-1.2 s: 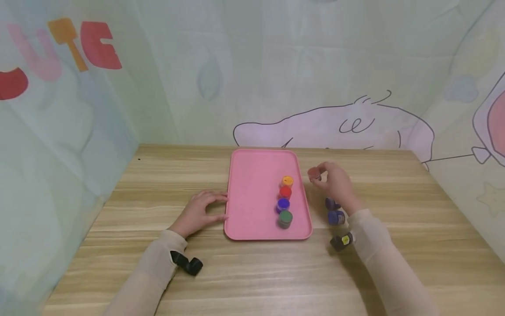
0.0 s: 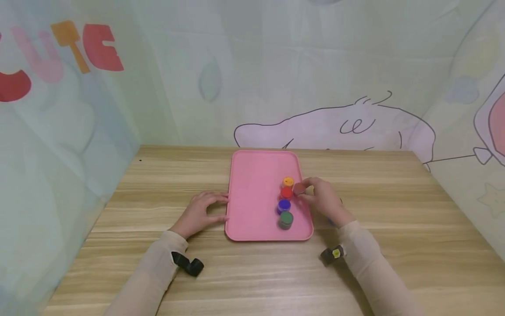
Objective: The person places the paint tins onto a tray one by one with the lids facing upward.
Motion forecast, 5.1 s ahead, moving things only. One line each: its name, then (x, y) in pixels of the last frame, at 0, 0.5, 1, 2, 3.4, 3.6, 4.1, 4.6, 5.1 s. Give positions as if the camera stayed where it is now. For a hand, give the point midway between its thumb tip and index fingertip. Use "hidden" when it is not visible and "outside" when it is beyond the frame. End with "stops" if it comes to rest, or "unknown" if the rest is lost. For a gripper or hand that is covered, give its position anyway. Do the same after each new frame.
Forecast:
purple paint tin: hidden hidden hidden hidden (333, 201) (333, 201) (332, 199) (330, 195) (323, 195)
right hand: (289, 190) (289, 192) (289, 192) (297, 192) (321, 201) (320, 201) (321, 200) (318, 197) (311, 198)

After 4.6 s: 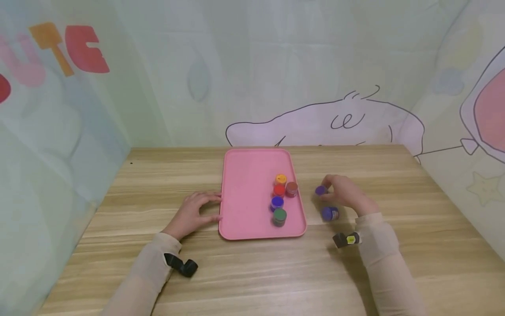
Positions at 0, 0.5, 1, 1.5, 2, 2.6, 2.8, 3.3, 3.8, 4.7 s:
purple paint tin: (322, 190) (315, 191) (308, 195) (301, 196) (295, 199) stops
right hand: (310, 194) (303, 195) (298, 197) (291, 198) (286, 201) (285, 203) (285, 202) (288, 200) (297, 199) (314, 210)

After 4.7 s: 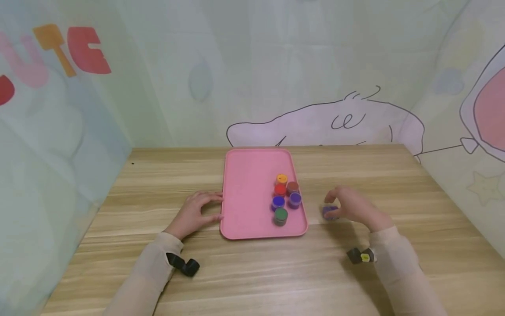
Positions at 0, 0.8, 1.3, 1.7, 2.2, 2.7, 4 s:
blue paint tin: (330, 212) (330, 211) (326, 206) (320, 203) (313, 205) (306, 211) (298, 215)
right hand: (315, 210) (317, 213) (314, 208) (309, 204) (301, 207) (294, 212) (290, 214)

